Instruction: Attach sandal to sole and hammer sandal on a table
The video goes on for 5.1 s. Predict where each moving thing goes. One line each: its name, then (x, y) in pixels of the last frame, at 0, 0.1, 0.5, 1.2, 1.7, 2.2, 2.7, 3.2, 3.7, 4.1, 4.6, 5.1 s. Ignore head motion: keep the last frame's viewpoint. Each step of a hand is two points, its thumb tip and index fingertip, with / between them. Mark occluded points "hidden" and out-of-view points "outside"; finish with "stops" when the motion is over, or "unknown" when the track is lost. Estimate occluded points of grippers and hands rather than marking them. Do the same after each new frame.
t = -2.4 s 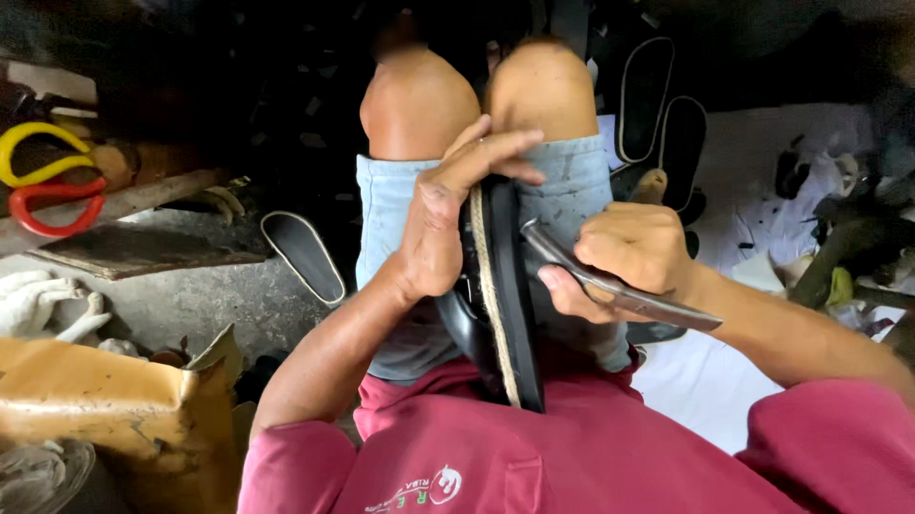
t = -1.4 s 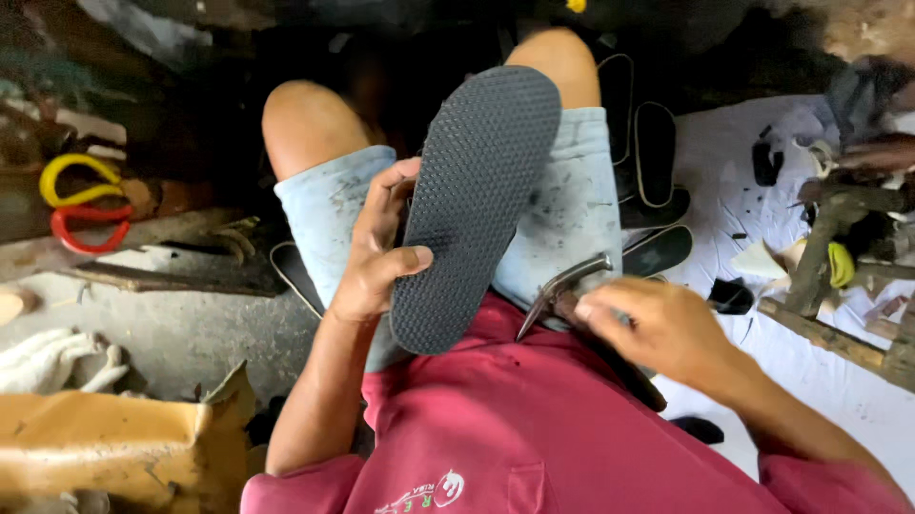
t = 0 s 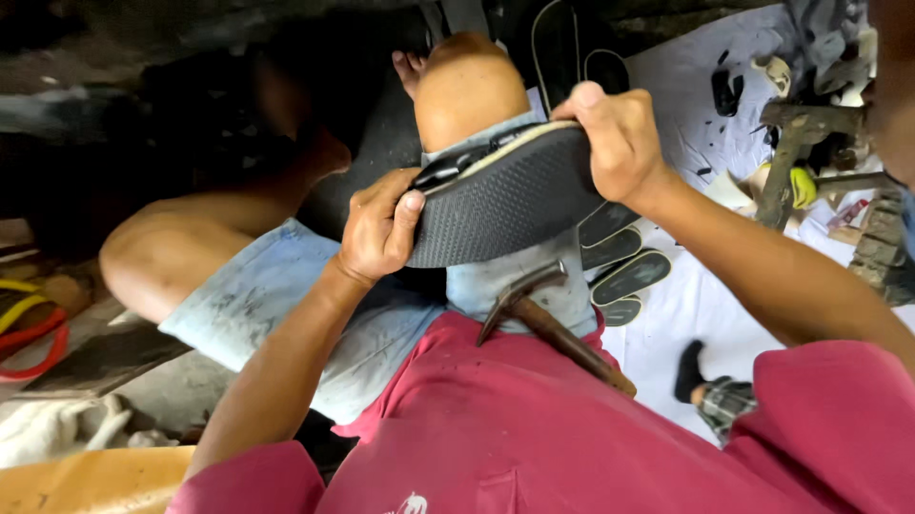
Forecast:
black cross-strap sandal: (500, 197) (505, 202) (513, 213) (438, 213) (434, 218) (431, 234) (423, 282) (430, 320) (418, 347) (423, 344) (410, 316) (425, 302)
wooden-handled hammer: (536, 311) (536, 311) (536, 311) (754, 310) (752, 284) (589, 147) (635, 281) (570, 290) (533, 308) (526, 302) (539, 380) (544, 386)
left hand: (418, 206)/(426, 182) (426, 223)/(417, 181) (429, 290)/(442, 235) (421, 228)/(382, 154) (423, 231)/(378, 162) (421, 276)/(380, 229) (395, 272)/(389, 254) (437, 370)/(406, 325) (394, 291)/(474, 214) (381, 265)/(447, 165) (414, 482)/(461, 338) (439, 467)/(460, 323)
right hand: (592, 92)/(559, 134) (584, 97)/(582, 142) (618, 245)/(613, 234) (663, 308)/(654, 315) (634, 283)/(619, 233) (580, 213)/(598, 205) (582, 280)/(604, 286) (524, 283)/(552, 284) (475, 300)/(523, 294) (475, 297)/(524, 291) (486, 378)/(534, 362) (490, 387)/(537, 373)

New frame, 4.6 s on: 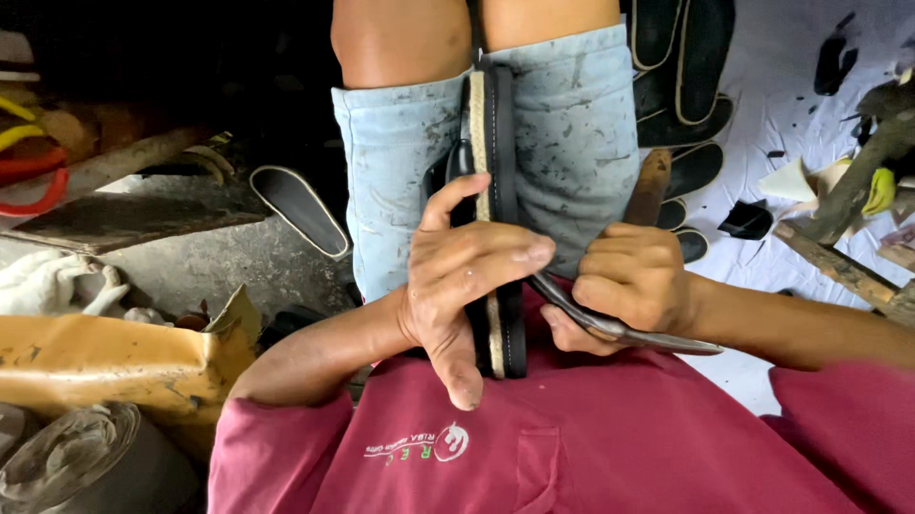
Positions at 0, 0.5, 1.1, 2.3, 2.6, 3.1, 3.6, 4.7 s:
black cross-strap sandal: (486, 217) (505, 206) (446, 258) (482, 262) (494, 253) (502, 219) (465, 232) (535, 277)
wooden-handled hammer: (612, 326) (613, 334) (650, 316) (624, 241) (614, 255) (613, 273) (605, 369) (694, 269)
left hand: (464, 407)/(539, 257) (489, 397)/(538, 240) (412, 253)/(470, 154) (528, 126)/(558, 95) (455, 211)/(550, 114) (514, 262)/(574, 154) (454, 437)/(537, 277) (369, 179)/(509, 163)
right hand: (543, 314)/(601, 307) (544, 325)/(600, 319) (596, 296)/(634, 299) (558, 229)/(605, 231) (550, 237)/(599, 242) (549, 264)/(596, 263) (535, 352)/(595, 345) (613, 276)/(648, 232)

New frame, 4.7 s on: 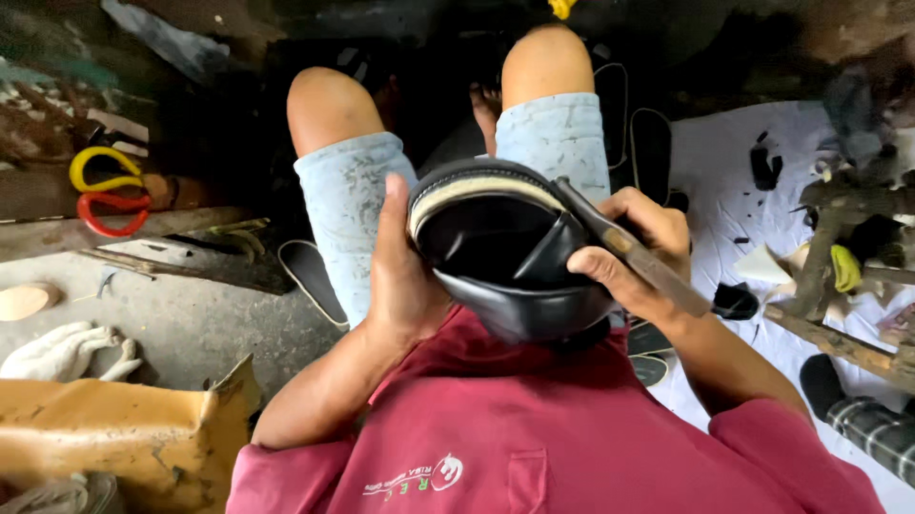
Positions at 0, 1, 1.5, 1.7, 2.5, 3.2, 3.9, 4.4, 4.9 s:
black cross-strap sandal: (508, 254) (481, 197) (490, 177) (488, 170) (465, 179) (469, 271) (461, 260) (460, 276) (460, 269)
wooden-handled hammer: (629, 250) (586, 237) (614, 192) (600, 190) (623, 185) (602, 315) (636, 287) (550, 276) (536, 230)
left hand: (390, 162)/(483, 168) (451, 62)/(442, 105) (439, 142)/(431, 117) (489, 196)/(428, 145) (454, 236)/(440, 192) (440, 240)/(471, 267) (439, 234)/(462, 273) (432, 240)/(454, 276) (432, 242)/(444, 274)
right hand: (569, 258)/(593, 229) (537, 231)/(568, 219) (595, 215)/(605, 189) (580, 211)/(596, 186) (591, 218)/(598, 193) (569, 338)/(579, 337) (531, 304)/(543, 299) (524, 288)/(538, 291) (529, 260)/(549, 265)

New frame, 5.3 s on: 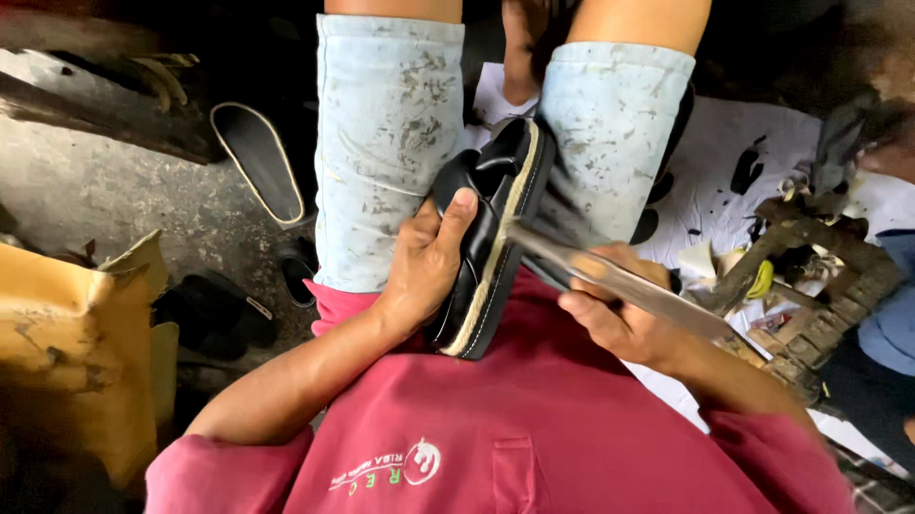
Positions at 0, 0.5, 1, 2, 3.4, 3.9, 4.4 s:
black cross-strap sandal: (489, 236) outside (535, 11) (553, 57) (548, 85) (546, 108) (560, 93)
wooden-handled hammer: (608, 276) (740, 150) (601, 150) (788, 166) (760, 303) (765, 333) (755, 171)
left hand: (463, 185)/(468, 231) outside outside/(504, 34) (527, 28)/(490, 66) (635, 36)/(571, 43) (631, 70)/(572, 80) (612, 50)/(570, 59)
right hand: (574, 292)/(591, 288) (681, 192)/(681, 191) (561, 163)/(599, 158) (670, 140)/(765, 61) (694, 212)/(689, 227) (702, 271)/(661, 260) (692, 183)/(695, 187)

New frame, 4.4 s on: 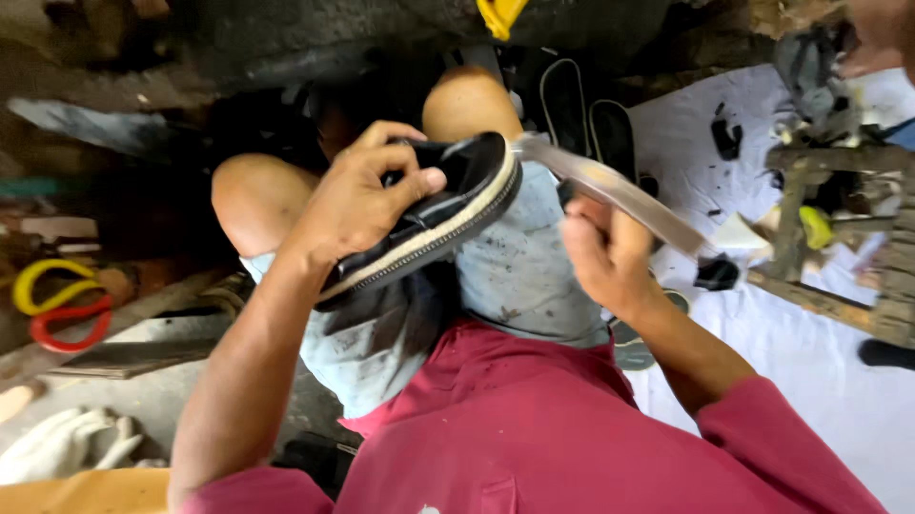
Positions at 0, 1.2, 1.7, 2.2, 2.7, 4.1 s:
black cross-strap sandal: (422, 214) (448, 172) (416, 181) (384, 201) (346, 222) (367, 209)
wooden-handled hammer: (608, 190) (571, 151) (596, 219) (605, 257) (497, 252) (453, 264)
left hand: (439, 173)/(417, 190) (470, 222)/(451, 164) (463, 249)/(439, 184) (447, 252)/(406, 208) (421, 271)/(361, 238) (374, 281)/(320, 249)
right hand: (564, 221)/(574, 220) (559, 187)/(569, 206) (563, 262)/(588, 270) (541, 268)/(534, 263) (504, 266)/(501, 253) (426, 291)/(443, 285)

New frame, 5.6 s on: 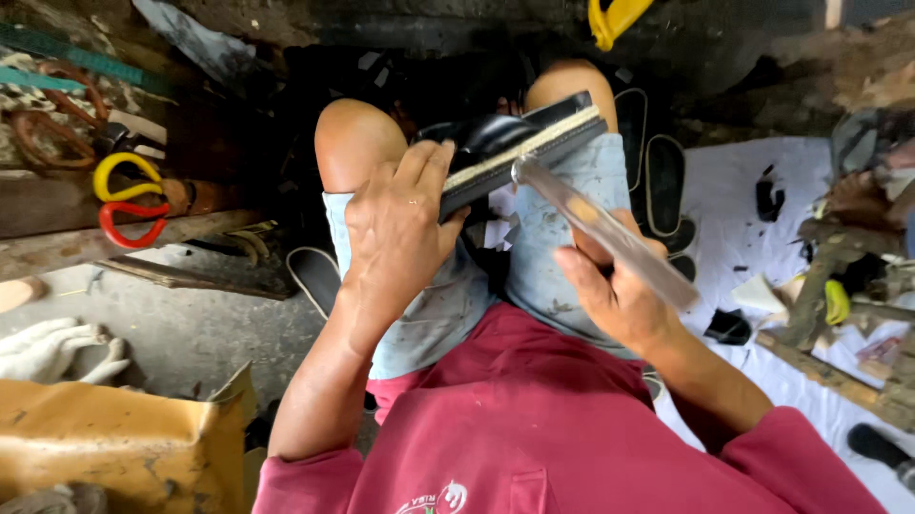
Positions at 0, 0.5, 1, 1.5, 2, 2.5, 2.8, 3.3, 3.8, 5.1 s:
black cross-strap sandal: (500, 154) (500, 156) (507, 158) (508, 142) (504, 169) (511, 165) (516, 166) (531, 169) (542, 160) (508, 195)
wooden-handled hammer: (598, 226) (578, 187) (665, 232) (679, 196) (626, 178) (670, 221) (644, 231) (676, 152) (694, 148) (727, 239)
left hand: (461, 208)/(448, 138) (464, 214)/(454, 158) (460, 221)/(455, 165) (521, 212)/(483, 88) (545, 184)/(525, 135) (547, 179)/(521, 140) (551, 172)/(530, 141) (567, 187)/(553, 146) (590, 180)/(581, 137) (529, 263)/(485, 183)
right hand: (563, 247)/(571, 235) (583, 216)/(596, 224) (603, 240)/(616, 217) (638, 231)/(648, 187) (617, 200)/(647, 188) (627, 198)/(643, 201) (618, 224)/(639, 207) (664, 181)/(663, 190) (668, 187)/(666, 202) (659, 266)/(656, 263)

